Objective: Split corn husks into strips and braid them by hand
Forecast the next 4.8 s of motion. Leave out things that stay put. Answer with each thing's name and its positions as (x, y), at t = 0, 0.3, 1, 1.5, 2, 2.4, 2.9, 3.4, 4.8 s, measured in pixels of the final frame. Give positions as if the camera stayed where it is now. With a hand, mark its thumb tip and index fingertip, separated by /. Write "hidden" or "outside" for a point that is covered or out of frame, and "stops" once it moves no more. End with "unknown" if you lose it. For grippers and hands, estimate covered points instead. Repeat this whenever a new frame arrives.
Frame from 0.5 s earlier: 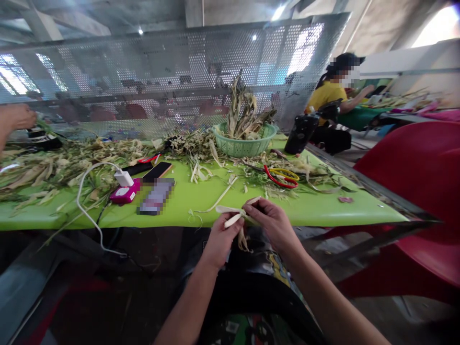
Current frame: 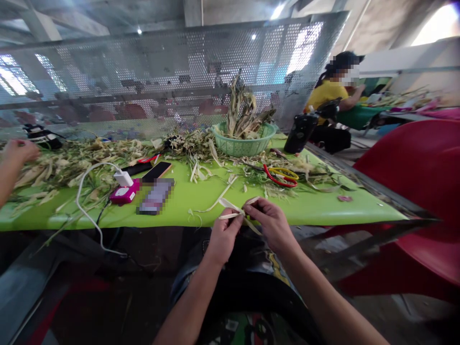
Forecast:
bunch of pale corn husk strips: (241, 215) (240, 214) (236, 210) (231, 208) (198, 219) (183, 220) (189, 209) (212, 194) (239, 206)
left hand: (246, 214)/(246, 220) (248, 216)/(251, 217) (236, 207)/(239, 212) (238, 208)/(238, 215) (199, 216)/(206, 223) (182, 218)/(191, 222) (188, 208)/(193, 217) unknown
right hand: (246, 205)/(247, 210) (242, 209)/(242, 209) (244, 214)/(246, 220) (244, 222)/(239, 214) (184, 197)/(177, 197) (169, 204)/(159, 205) (192, 181)/(187, 177) (212, 205)/(208, 204) (248, 214)/(243, 213)

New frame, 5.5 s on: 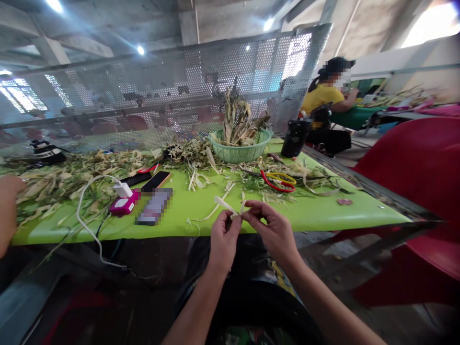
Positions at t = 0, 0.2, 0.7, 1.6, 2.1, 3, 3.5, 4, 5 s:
bunch of pale corn husk strips: (236, 214) (235, 214) (239, 217) (248, 217) (246, 221) (238, 224) stops
left hand: (242, 214)/(242, 218) (236, 213)/(236, 222) (242, 217)/(240, 225) (252, 228)/(254, 231) (247, 223)/(246, 230) (249, 224)/(244, 227) (245, 224)/(240, 221) (244, 221)/(240, 221) (241, 222)/(240, 223)
right hand: (245, 213)/(244, 208) (245, 219)/(245, 220) (250, 222)/(247, 219) (248, 217)/(248, 215) (251, 216)/(252, 214) (245, 220)/(241, 221) (248, 216)/(246, 221) (250, 217)/(250, 225) (246, 219)/(247, 223)

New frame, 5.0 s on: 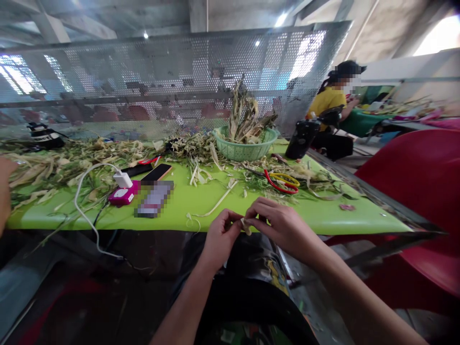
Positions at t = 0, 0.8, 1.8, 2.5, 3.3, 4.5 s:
bunch of pale corn husk strips: (244, 223) (247, 220) (266, 220) (267, 221) (261, 220) (251, 222)
left hand: (244, 220)/(243, 222) (246, 219)/(246, 219) (253, 219)/(259, 219) (258, 220)/(259, 225) (270, 217)/(270, 213) (256, 223)/(256, 228)
right hand: (250, 218)/(250, 222) (253, 218)/(252, 214) (274, 213)/(274, 224) (275, 212)/(278, 223) (269, 219)/(267, 225) (256, 213)/(252, 210)

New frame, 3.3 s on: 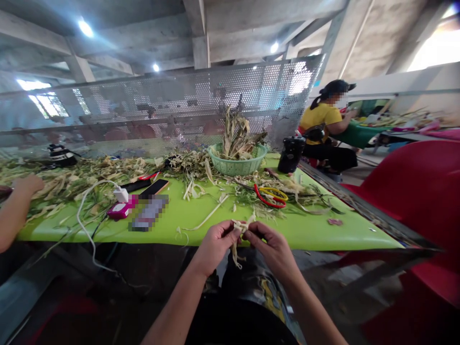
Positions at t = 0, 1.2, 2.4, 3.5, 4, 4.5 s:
bunch of pale corn husk strips: (238, 233) (230, 234) (226, 229) (226, 232) (223, 233) (220, 228)
left hand: (243, 229)/(248, 226) (234, 236)/(236, 241) (225, 230)/(227, 230) (229, 232)/(230, 238) (225, 231)/(226, 234) (223, 231)/(228, 220)
right hand: (245, 232)/(245, 238) (234, 226)/(231, 223) (230, 226)/(231, 221) (230, 222)/(232, 226) (232, 219)/(235, 216) (222, 230)/(221, 231)

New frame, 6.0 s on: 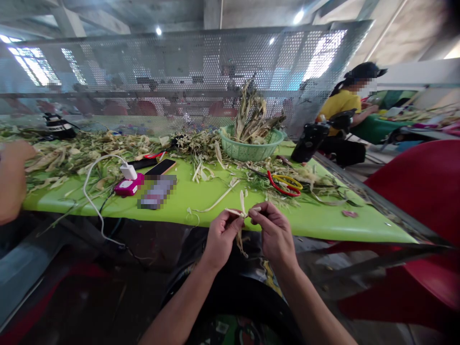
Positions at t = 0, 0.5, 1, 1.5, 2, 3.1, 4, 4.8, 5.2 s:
left hand: (244, 218)/(244, 218) (245, 217)/(246, 219) (245, 219)/(247, 223) (247, 223)/(248, 227) (242, 213)/(244, 213) (234, 207)/(231, 209) (240, 210)/(242, 214) (242, 213)/(244, 215) (242, 222)/(241, 225)
right hand: (251, 210)/(253, 213) (246, 209)/(246, 211) (246, 208)/(244, 209) (243, 207)/(243, 210) (246, 208)/(245, 206) (243, 221)/(236, 215) (246, 210)/(248, 211) (245, 208)/(245, 208) (252, 202)/(253, 206)

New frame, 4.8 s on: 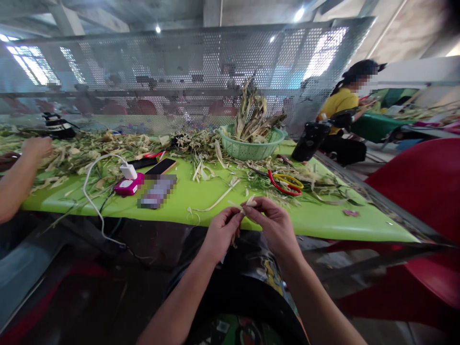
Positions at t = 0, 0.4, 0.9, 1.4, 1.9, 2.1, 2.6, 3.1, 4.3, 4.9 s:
bunch of pale corn husk strips: (242, 211) (249, 211) (249, 208) (250, 210) (248, 207) (250, 211) (242, 206) (247, 212) (249, 208) (255, 206)
left hand: (243, 213)/(246, 214) (244, 221)/(242, 224) (243, 209)/(250, 212) (245, 215)/(247, 214) (251, 210)/(248, 205) (254, 212)/(252, 210) (241, 202)/(239, 205) (245, 205)/(242, 208) (252, 216)/(250, 213) (254, 216)/(249, 214)
right hand: (246, 207)/(246, 207) (254, 201)/(255, 205) (254, 202)/(256, 206) (253, 203)/(254, 206) (252, 204)/(249, 207) (253, 203)/(248, 198) (244, 212)/(242, 212) (254, 207)/(253, 208) (252, 210)/(251, 202) (260, 199)/(260, 203)

